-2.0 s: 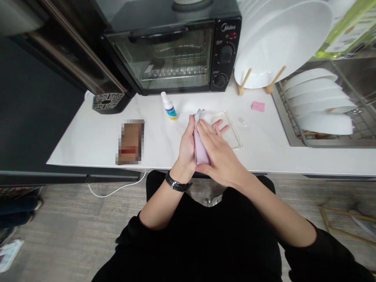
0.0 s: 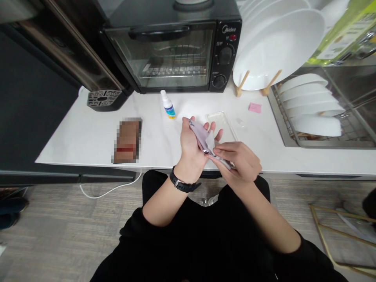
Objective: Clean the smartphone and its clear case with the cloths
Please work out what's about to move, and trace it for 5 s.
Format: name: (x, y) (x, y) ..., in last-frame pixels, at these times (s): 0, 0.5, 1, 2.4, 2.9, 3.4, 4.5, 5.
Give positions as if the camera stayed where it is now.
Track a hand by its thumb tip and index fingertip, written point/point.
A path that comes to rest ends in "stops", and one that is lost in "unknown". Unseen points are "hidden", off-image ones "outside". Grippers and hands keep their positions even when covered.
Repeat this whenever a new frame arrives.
lilac smartphone: (201, 138) (199, 135) (202, 134) (205, 125) (206, 125) (205, 139) (205, 135) (199, 135)
light grey cleaning cloth: (211, 144) (207, 145) (205, 149) (220, 127) (212, 125) (203, 123) (202, 148) (266, 138)
left hand: (184, 117)/(196, 115) (180, 111)/(191, 109) (185, 113)/(197, 108) (196, 113)/(199, 113) (204, 109)/(209, 99) (193, 103)/(206, 102) (190, 109)/(210, 110) (181, 107)/(202, 105)
right hand: (209, 157)/(208, 150) (213, 158)/(207, 141) (205, 163)/(206, 145) (212, 147)/(208, 124) (204, 143)/(212, 112) (200, 147)/(197, 121) (204, 161)/(193, 146) (265, 152)/(269, 133)

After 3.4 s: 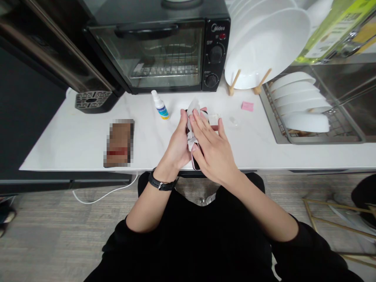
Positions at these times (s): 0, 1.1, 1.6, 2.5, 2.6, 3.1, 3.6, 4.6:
lilac smartphone: (198, 139) (198, 136) (192, 136) (221, 138) (220, 138) (215, 137) (217, 133) (215, 130)
light grey cleaning cloth: (194, 124) (194, 150) (257, 137) stops
left hand: (184, 103)/(198, 103) (181, 110)/(203, 110) (173, 108)/(194, 105) (203, 114)/(205, 116) (202, 115)/(205, 118) (201, 115)/(206, 117) (207, 114)/(211, 111) (206, 113)/(211, 109)
right hand: (193, 148)/(189, 122) (198, 162)/(187, 147) (257, 150)/(261, 132) (219, 150)/(226, 130) (217, 150)/(224, 132) (209, 147)/(220, 131) (208, 144)/(222, 128) (205, 143)/(217, 126)

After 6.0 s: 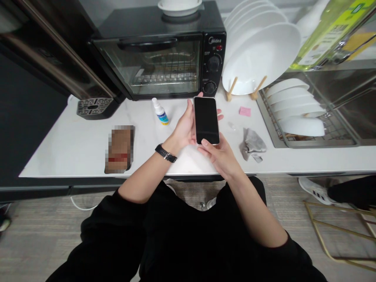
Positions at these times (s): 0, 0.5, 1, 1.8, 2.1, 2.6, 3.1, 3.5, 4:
lilac smartphone: (206, 121) (201, 124) (204, 132) (203, 129) (205, 129) (204, 130) (204, 133) (203, 132) (205, 134)
light grey cleaning cloth: (253, 143) (251, 137) (199, 120) (207, 123) (203, 140) (208, 123) (204, 123) (208, 121) (201, 135)
clear phone case: (206, 121) (201, 124) (203, 132) (203, 129) (205, 128) (204, 129) (204, 132) (203, 131) (205, 134)
left hand: (190, 97)/(204, 96) (189, 103)/(204, 101) (198, 110)/(209, 107) (200, 110)/(210, 106) (199, 109)/(209, 106) (201, 111)/(212, 109) (203, 113)/(214, 110) stops
right hand: (201, 140)/(205, 132) (253, 137)/(251, 136) (188, 144)/(198, 118) (189, 152)/(203, 118) (187, 170)/(198, 131) (188, 154)/(203, 118) (187, 161)/(203, 121) (189, 159)/(203, 121) (186, 169)/(199, 128)

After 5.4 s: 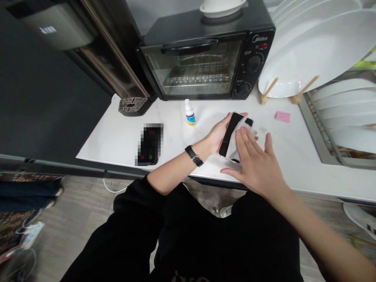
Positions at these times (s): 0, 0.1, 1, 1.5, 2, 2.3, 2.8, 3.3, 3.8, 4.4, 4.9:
lilac smartphone: (236, 138) (235, 138) (235, 133) (235, 129) (235, 129) (236, 129) (236, 130) (236, 136) (231, 138) (236, 134) (235, 134)
light grey cleaning cloth: (239, 139) (242, 132) (241, 132) (241, 133) (241, 133) (241, 132) (239, 131) (241, 134) (238, 130) (232, 148) (232, 154)
clear phone case: (236, 138) (235, 138) (235, 133) (235, 129) (235, 129) (236, 129) (236, 130) (236, 136) (231, 138) (236, 134) (235, 134)
right hand: (218, 172)/(234, 131) (223, 159)/(241, 123) (154, 164)/(150, 161) (151, 163)/(145, 164) (152, 163)/(142, 161) (161, 157)/(147, 153) (236, 142)/(238, 121) (227, 152)/(231, 126) (216, 159)/(233, 123) (215, 172)/(229, 135) (217, 175)/(228, 142)

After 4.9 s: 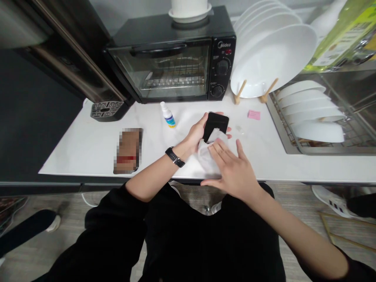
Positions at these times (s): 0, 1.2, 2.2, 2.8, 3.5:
lilac smartphone: (214, 132) (218, 123) (211, 128) (209, 126) (210, 130)
light grey cleaning cloth: (210, 152) (240, 139) (209, 127) (202, 151) (201, 150)
clear phone case: (214, 132) (218, 123) (211, 128) (209, 126) (210, 130)
left hand: (208, 111)/(224, 111) (207, 103)/(197, 92) (202, 106)/(216, 101) (202, 106)/(216, 102) (207, 108)/(224, 107)
right hand: (197, 174)/(207, 140) (222, 139)/(219, 137) (192, 158)/(205, 125) (193, 174)/(203, 134) (192, 180)/(202, 137)

